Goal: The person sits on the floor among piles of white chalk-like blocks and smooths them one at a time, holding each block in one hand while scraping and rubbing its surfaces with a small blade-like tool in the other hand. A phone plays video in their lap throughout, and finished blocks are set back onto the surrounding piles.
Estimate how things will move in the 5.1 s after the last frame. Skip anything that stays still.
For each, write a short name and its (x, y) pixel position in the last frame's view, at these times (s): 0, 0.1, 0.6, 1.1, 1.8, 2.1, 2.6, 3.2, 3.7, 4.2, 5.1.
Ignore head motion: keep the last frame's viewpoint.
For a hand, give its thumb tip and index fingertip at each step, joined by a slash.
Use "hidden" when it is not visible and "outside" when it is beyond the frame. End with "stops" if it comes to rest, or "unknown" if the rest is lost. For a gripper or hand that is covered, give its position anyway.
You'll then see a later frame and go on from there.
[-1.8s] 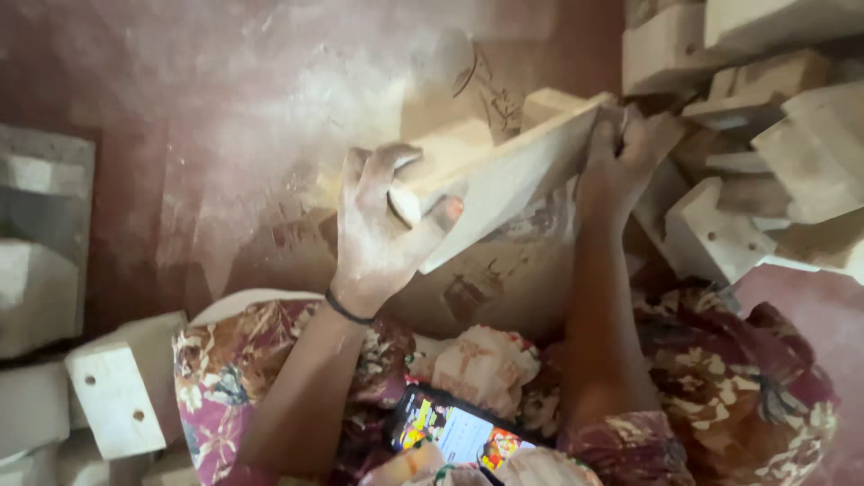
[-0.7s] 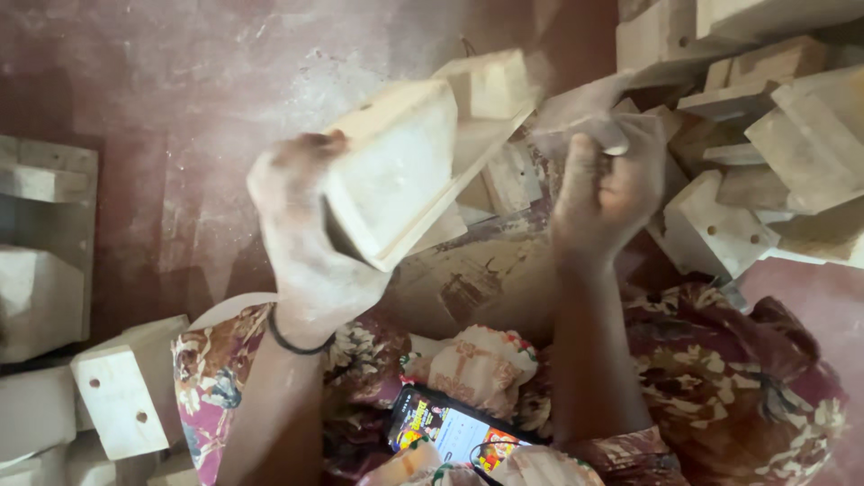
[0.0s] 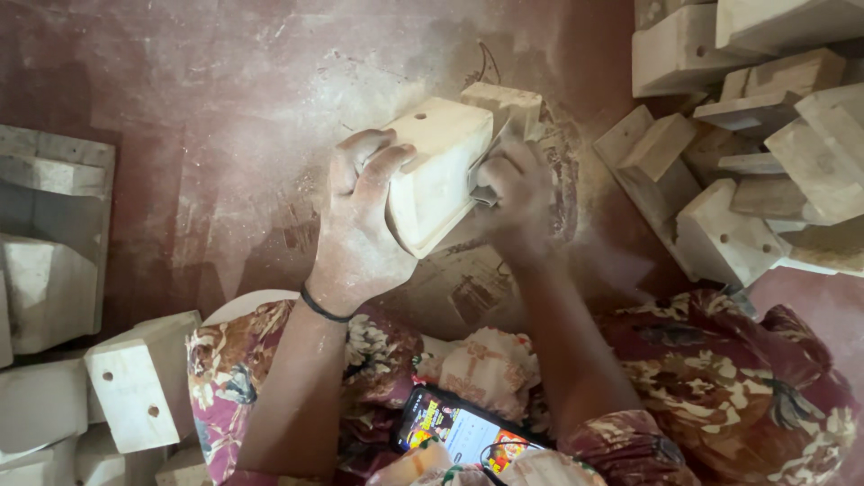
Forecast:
small flat grey scraping tool: (489, 167) (458, 194) (440, 216) (490, 169) (487, 176) (496, 166) (481, 186) (462, 211) (480, 186) (440, 213) (478, 193)
left hand: (439, 208)/(404, 148) (441, 215)/(405, 152) (446, 237)/(410, 160) (447, 220)/(412, 153) (455, 218)/(421, 149) (447, 220)/(424, 156) (434, 214)/(428, 159) (443, 218)/(432, 159) (445, 218)/(421, 156) (446, 231)/(419, 150) (447, 216)/(414, 148)
right hand: (464, 198)/(473, 189) (445, 212)/(461, 212) (414, 248)/(441, 240) (452, 211)/(460, 203) (452, 225)/(459, 217) (469, 205)/(478, 202) (490, 204)/(482, 172) (453, 221)/(470, 214) (456, 203)/(461, 189) (439, 229)/(450, 217) (454, 200)/(462, 201)

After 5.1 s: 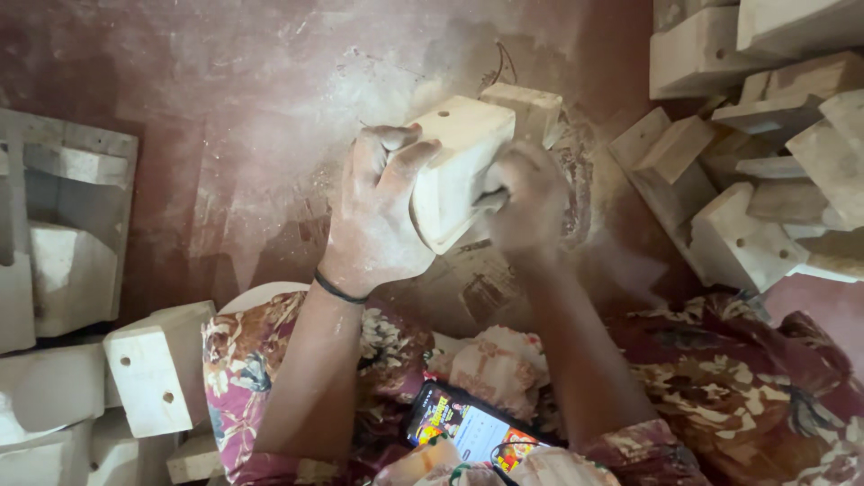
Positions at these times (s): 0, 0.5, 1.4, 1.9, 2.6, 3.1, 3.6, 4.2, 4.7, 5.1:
small flat grey scraping tool: (491, 192) (458, 206) (506, 183) (457, 222) (562, 181) (484, 150) (449, 190) (497, 163) (456, 192) (449, 199)
left hand: (460, 214)/(430, 145) (468, 230)/(443, 151) (463, 213)/(444, 145) (465, 214)/(428, 142) (460, 204)/(431, 140) (454, 200)/(428, 134) (462, 210)/(418, 132) (457, 211)/(426, 139) (454, 216)/(416, 138) (447, 212)/(417, 135)
right hand: (467, 199)/(475, 200) (459, 218)/(470, 212) (480, 192)/(490, 193) (458, 234)/(463, 230) (568, 174)/(564, 176) (487, 184)/(491, 174) (480, 199)/(456, 196) (484, 209)/(476, 197) (490, 217)/(470, 211) (482, 223)/(469, 220)

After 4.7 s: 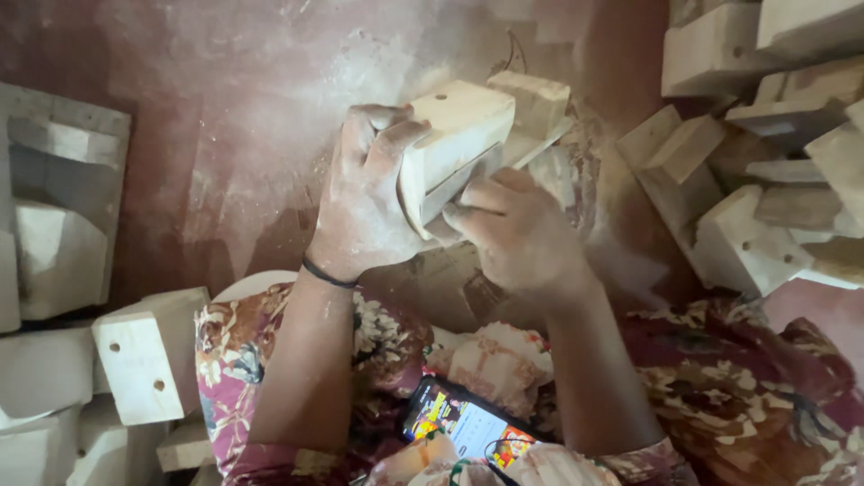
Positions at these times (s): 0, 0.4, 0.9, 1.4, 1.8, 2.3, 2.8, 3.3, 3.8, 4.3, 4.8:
pale block with flat backboard: (475, 146) (479, 145) (473, 143) (476, 142) (481, 139) (475, 139) (476, 137) (476, 135) (472, 126) (480, 129) (494, 139)
small flat grey scraping tool: (459, 185) (451, 191) (493, 154) (514, 136) (517, 137) (457, 172) (463, 164) (524, 131) (511, 139) (487, 160) (478, 155)
left hand: (457, 209)/(422, 127) (450, 205)/(423, 124) (461, 200)/(418, 120) (459, 188)/(414, 111) (455, 188)/(422, 117) (460, 200)/(414, 114) (454, 199)/(411, 113) (450, 177)/(412, 106) (453, 170)/(400, 101) (463, 179)/(413, 104) (471, 193)/(434, 124)
right hand: (492, 212)/(472, 204) (484, 217)/(471, 214) (479, 199)/(468, 191) (497, 174)/(489, 168) (493, 175)/(481, 170) (479, 193)/(460, 195) (477, 192)/(459, 196) (520, 159)/(511, 149) (511, 164)/(497, 135) (498, 201)/(479, 192) (494, 193)/(491, 176)

